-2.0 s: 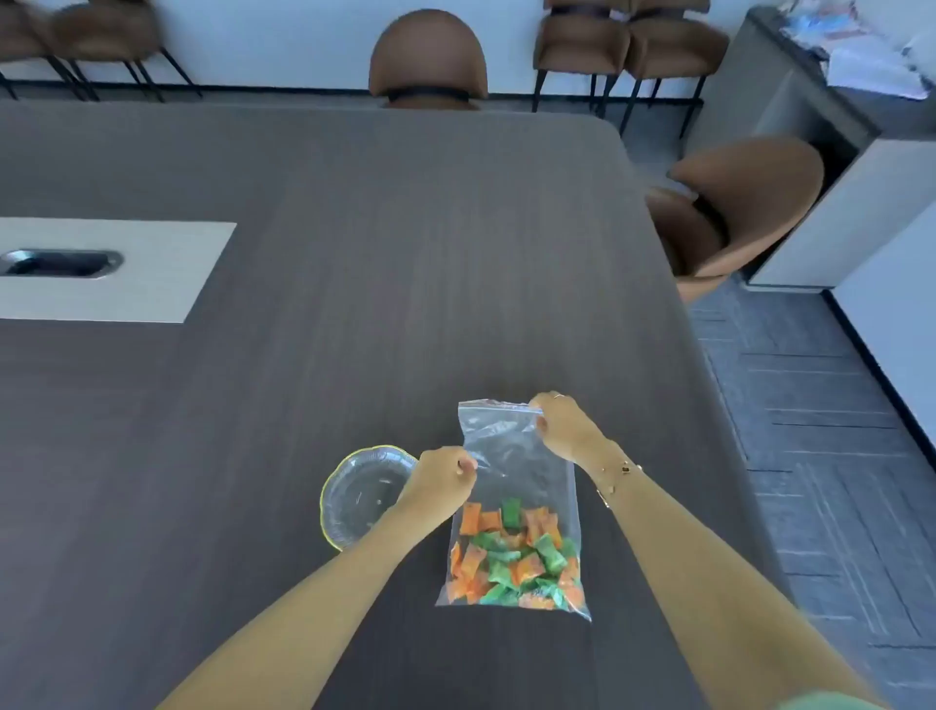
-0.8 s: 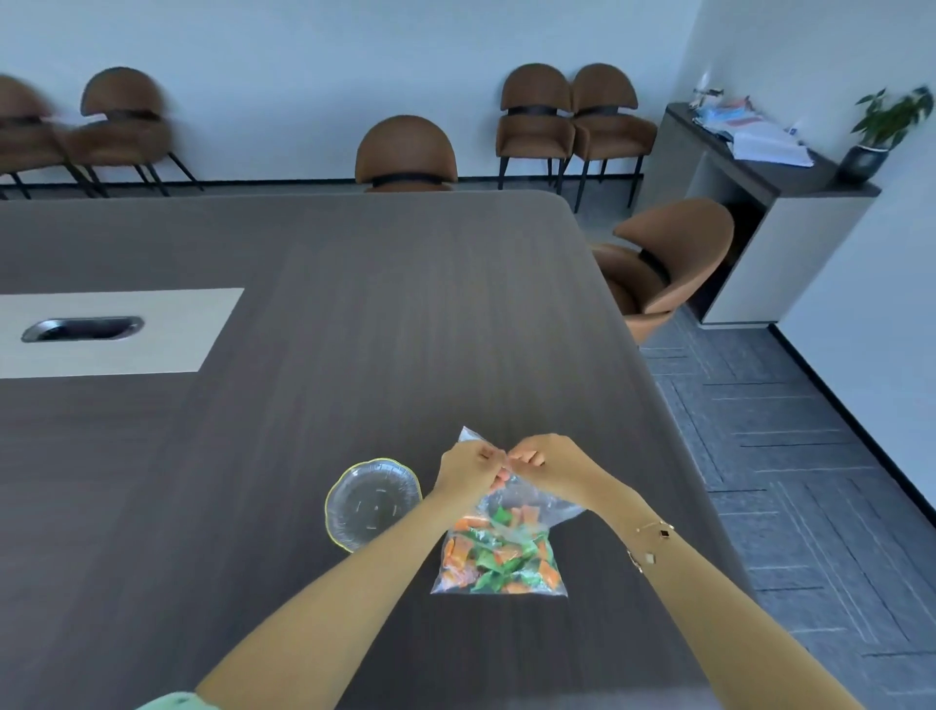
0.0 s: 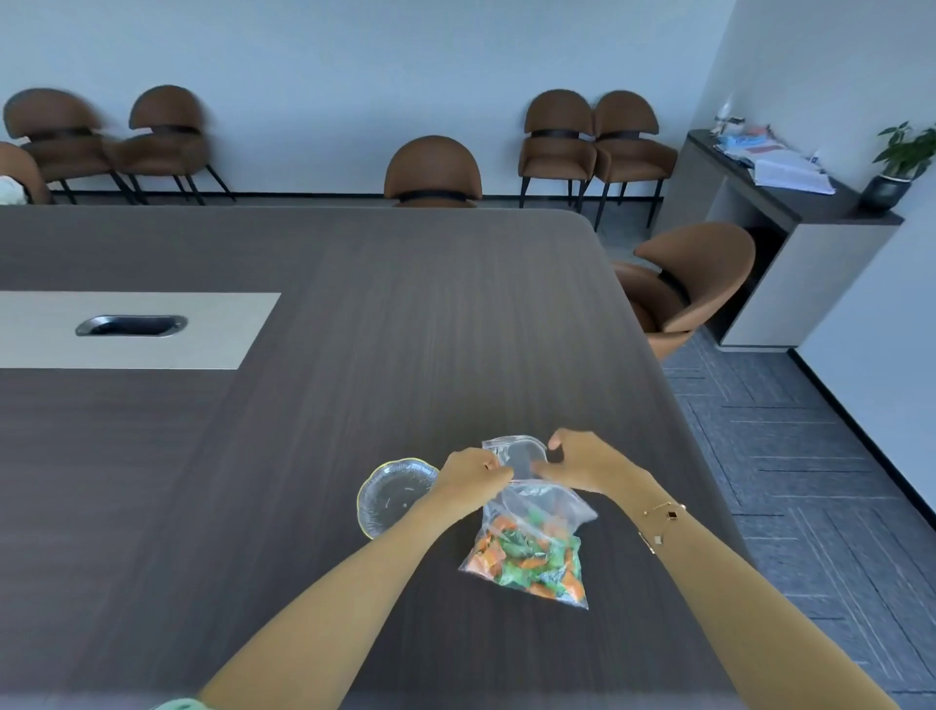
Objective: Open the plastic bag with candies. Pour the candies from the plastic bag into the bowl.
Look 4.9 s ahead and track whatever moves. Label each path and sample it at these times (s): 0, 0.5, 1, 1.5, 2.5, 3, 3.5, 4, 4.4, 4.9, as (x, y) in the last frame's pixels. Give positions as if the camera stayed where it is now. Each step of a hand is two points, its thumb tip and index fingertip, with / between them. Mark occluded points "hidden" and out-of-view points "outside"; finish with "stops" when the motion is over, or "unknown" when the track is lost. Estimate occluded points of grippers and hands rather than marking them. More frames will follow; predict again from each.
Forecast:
clear plastic zip bag: (528, 524) (532, 523) (508, 499) (507, 490) (427, 497) (401, 527) (400, 538) (407, 522) (406, 517) (398, 519)
orange and green wrapped candies: (528, 558) (528, 565) (518, 530) (518, 534) (457, 544) (420, 590) (417, 591) (423, 575) (423, 571) (416, 548)
left hand: (501, 474)/(494, 489) (474, 486)/(455, 495) (445, 477)/(438, 489) (433, 475)/(438, 492) (435, 585)/(441, 551) (404, 608)/(420, 574) (416, 591)/(417, 565) (419, 598)/(376, 499) (401, 621)/(366, 497) (408, 570)/(395, 528)
right hand: (537, 463)/(552, 452) (592, 428)/(582, 419) (584, 483)/(582, 467) (524, 484)/(533, 478) (449, 424)/(452, 454) (428, 498)/(435, 539) (421, 544)/(425, 572) (419, 542)/(419, 569) (423, 539)/(423, 564) (424, 532)/(428, 549)

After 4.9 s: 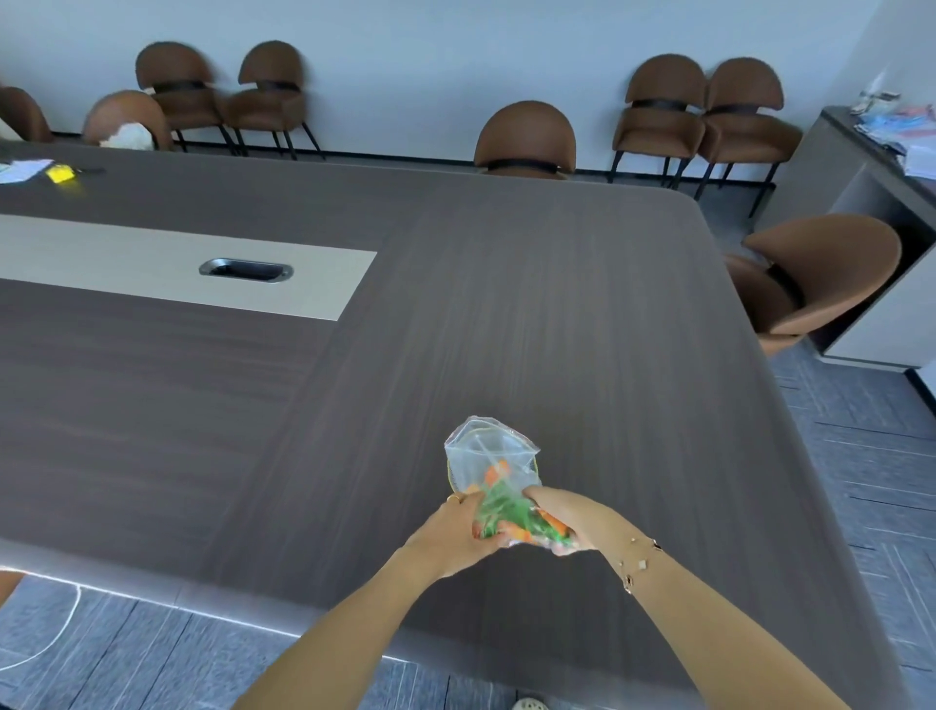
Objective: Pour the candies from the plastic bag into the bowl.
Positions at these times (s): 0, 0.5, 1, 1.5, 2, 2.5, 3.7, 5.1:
clear plastic zip bag: (500, 483) (497, 468) (501, 468) (504, 461) (501, 454) (501, 450) (501, 436) (450, 343)
orange and green wrapped candies: (515, 514) (498, 476) stops
left hand: (512, 533)/(495, 491) (503, 497)/(490, 487) (481, 507)/(484, 471) (478, 461)/(481, 448) (465, 439)/(452, 446) (452, 425)/(444, 432) (449, 391)/(438, 401) (397, 324)/(401, 315)
right hand: (524, 500)/(526, 517) (515, 469)/(539, 492) (522, 474)/(523, 465) (539, 440)/(536, 451) (545, 429)/(547, 439) (548, 426)/(549, 439) (541, 390)/(532, 399) (489, 316)/(485, 325)

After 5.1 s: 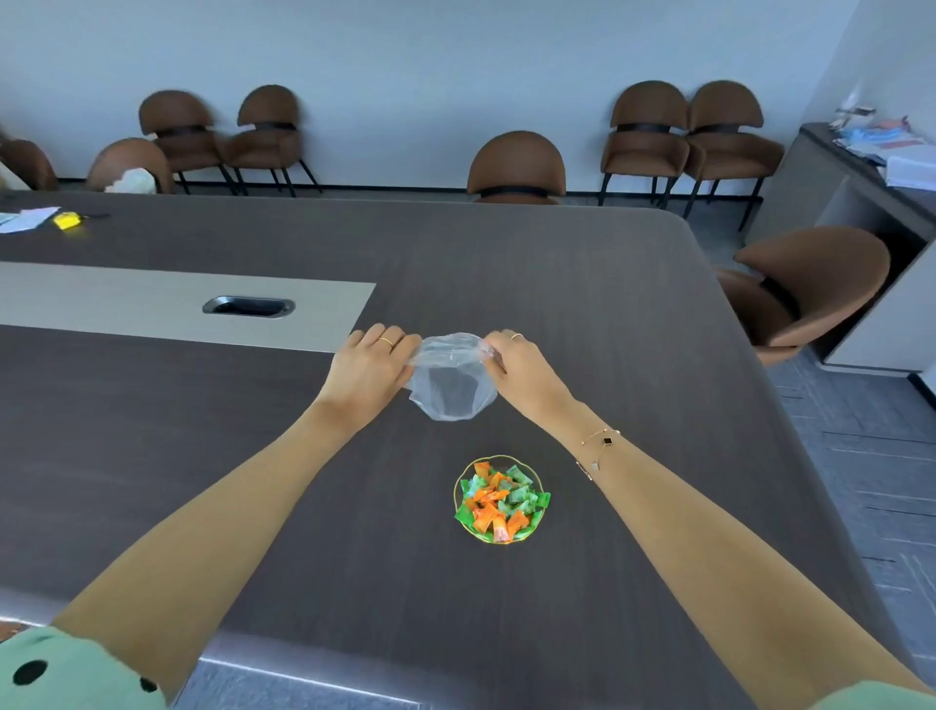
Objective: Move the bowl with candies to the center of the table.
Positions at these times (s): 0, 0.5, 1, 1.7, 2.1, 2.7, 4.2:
clear plastic zip bag: (450, 376) (408, 468) (402, 493) (406, 481) (406, 481) (406, 481) hidden
gold-rimmed glass bowl: (500, 499) (500, 499) (500, 499) (500, 499) (499, 500) (522, 463) (545, 327)
orange and green wrapped candies: (500, 502) (500, 502) (500, 502) (500, 502) (499, 502) (522, 465) (545, 328)
left hand: (398, 361)/(402, 351) (339, 520)/(375, 488) (348, 554)/(376, 534) (448, 493)/(452, 489) (455, 498)/(456, 484) (476, 464)/(477, 447) (518, 330)/(516, 326)
right hand: (488, 350)/(485, 357) (413, 535)/(415, 505) (417, 567)/(428, 541) (552, 515)/(557, 511) (540, 509)/(545, 514) (566, 470)/(565, 476) (577, 331)/(577, 333)

